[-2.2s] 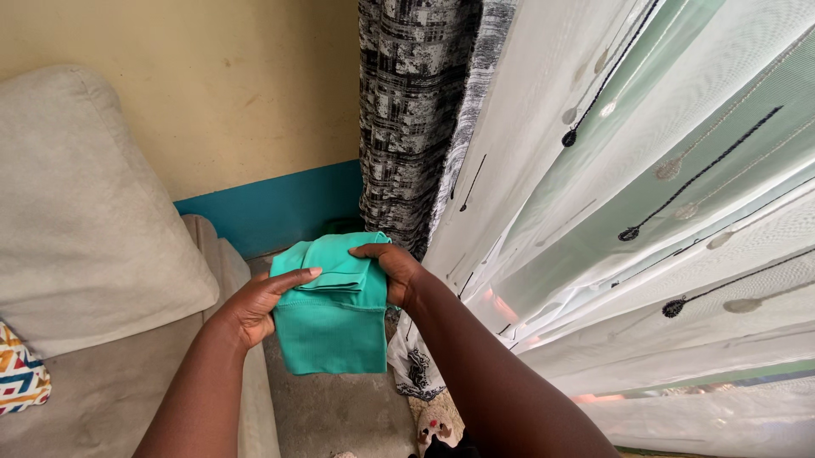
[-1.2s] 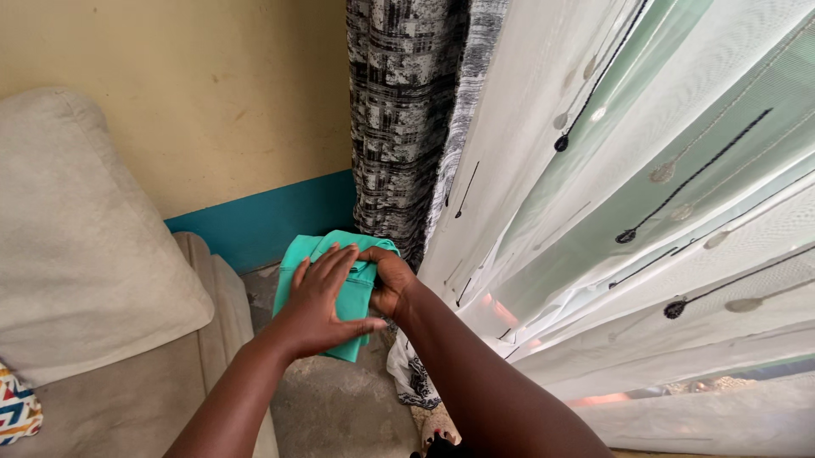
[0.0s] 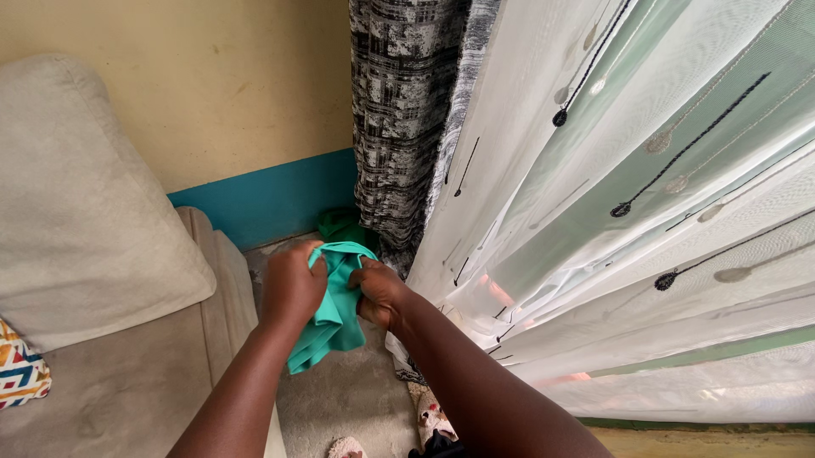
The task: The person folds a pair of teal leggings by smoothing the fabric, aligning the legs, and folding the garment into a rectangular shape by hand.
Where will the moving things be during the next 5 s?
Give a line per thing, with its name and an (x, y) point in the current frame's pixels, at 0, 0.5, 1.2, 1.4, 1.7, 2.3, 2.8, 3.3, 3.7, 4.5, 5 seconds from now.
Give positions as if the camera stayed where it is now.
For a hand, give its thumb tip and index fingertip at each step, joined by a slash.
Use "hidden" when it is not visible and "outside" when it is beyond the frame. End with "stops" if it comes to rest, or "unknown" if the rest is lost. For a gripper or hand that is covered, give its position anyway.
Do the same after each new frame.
teal leggings: (331, 303) (329, 301) (337, 315) (339, 318) (340, 320) (330, 300) (325, 289) (323, 264) (320, 260) (322, 297) (325, 311)
left hand: (322, 257)/(320, 242) (350, 271)/(340, 247) (321, 266)/(314, 257) (328, 267)/(320, 264) (329, 268)/(319, 264) (343, 267)/(343, 252) (338, 278)/(337, 255) (333, 288)/(328, 221) (323, 232)/(313, 196) (316, 237)/(323, 242) (292, 251)/(309, 288)
right hand: (344, 279)/(337, 258) (350, 277)/(343, 262) (335, 289)/(333, 276) (335, 283)/(339, 282) (342, 278)/(344, 286) (358, 256)/(339, 262) (342, 246)/(335, 247) (341, 250)/(335, 231) (342, 246)/(331, 224) (329, 237)/(323, 253) (333, 271)/(331, 274)

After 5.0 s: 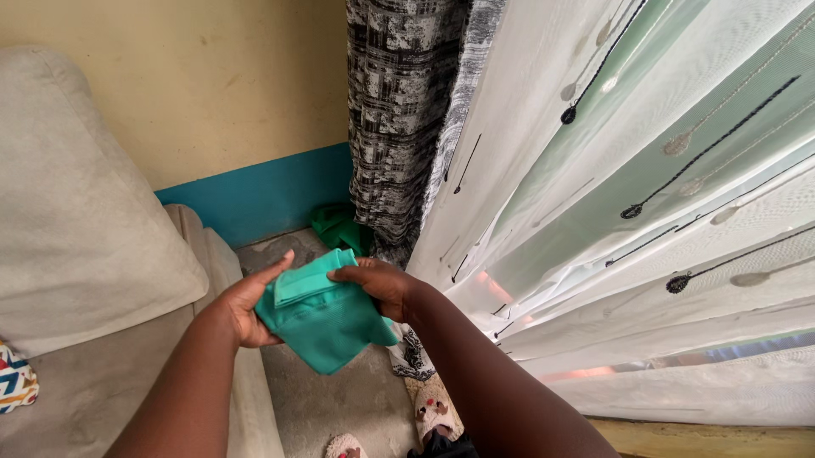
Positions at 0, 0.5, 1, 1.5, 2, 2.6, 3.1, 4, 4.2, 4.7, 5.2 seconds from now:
teal leggings: (325, 312) (334, 342) (338, 354) (266, 173) (293, 259) (288, 270) (300, 219) (309, 289) (303, 281) (298, 278) (314, 267)
left hand: (289, 252)/(307, 289) (308, 295)/(314, 305) (317, 314)/(322, 324) (242, 169)/(233, 149) (252, 184)/(272, 172) (251, 187)/(272, 176) (196, 200)/(244, 202) (288, 271)/(289, 250) (259, 254)/(278, 244) (255, 223)/(282, 225) (278, 215)/(293, 218)
right hand: (332, 272)/(329, 274) (352, 282)/(337, 308) (346, 316)/(343, 324) (314, 176)/(306, 176) (328, 189)/(314, 176) (322, 191)/(307, 175) (330, 165)/(310, 150) (342, 201)/(329, 193) (353, 225)/(337, 212) (350, 261)/(345, 258) (350, 246)/(347, 231)

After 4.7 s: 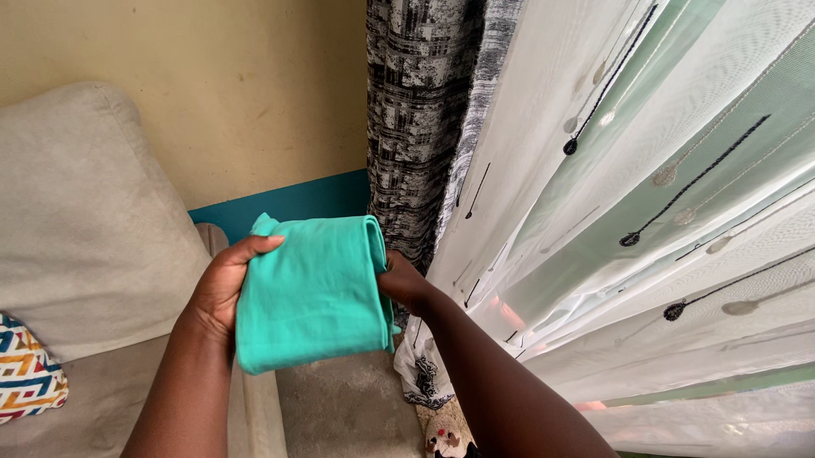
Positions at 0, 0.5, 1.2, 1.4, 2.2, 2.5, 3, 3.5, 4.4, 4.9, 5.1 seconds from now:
teal leggings: (313, 293) (328, 283) (330, 290) (329, 280) (331, 256) (330, 243) (333, 253) (334, 286) (347, 313) (347, 312) (349, 306)
left hand: (277, 240)/(301, 242) (298, 233)/(311, 236) (311, 250)/(320, 245) (304, 241)/(311, 244) (317, 243)/(309, 230) (313, 236)/(296, 231) (306, 265)/(305, 252) (310, 268)/(318, 258) (338, 295)/(352, 262) (340, 290)/(355, 270) (346, 280)/(355, 270)
right hand: (363, 279)/(359, 276) (364, 265)/(362, 251) (361, 249)/(352, 267) (358, 239)/(346, 260) (355, 210)/(340, 235) (359, 203)/(339, 224) (367, 204)/(347, 229) (383, 230)/(350, 246) (361, 262)/(350, 270) (367, 250)/(353, 264) (358, 268)/(352, 263)

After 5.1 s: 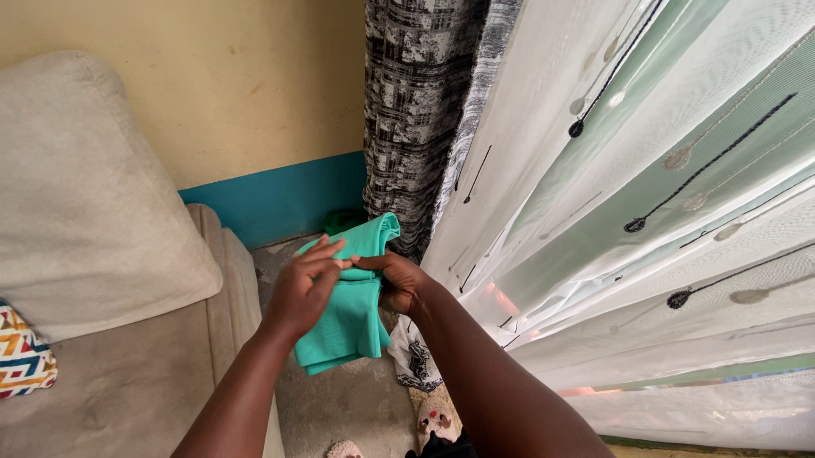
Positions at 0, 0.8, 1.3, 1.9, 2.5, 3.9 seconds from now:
teal leggings: (345, 295) (332, 278) (324, 276) (319, 283) (322, 306) outside
left hand: (342, 268)/(351, 258) (309, 251)/(319, 255) (302, 244)/(302, 246) (299, 249)/(290, 245) (303, 276)/(298, 272) outside
right hand: (354, 256)/(348, 250) (350, 241)/(349, 244) (351, 271)/(343, 263) (360, 251)/(355, 248) (377, 255)/(378, 268) (133, 428)/(141, 418)

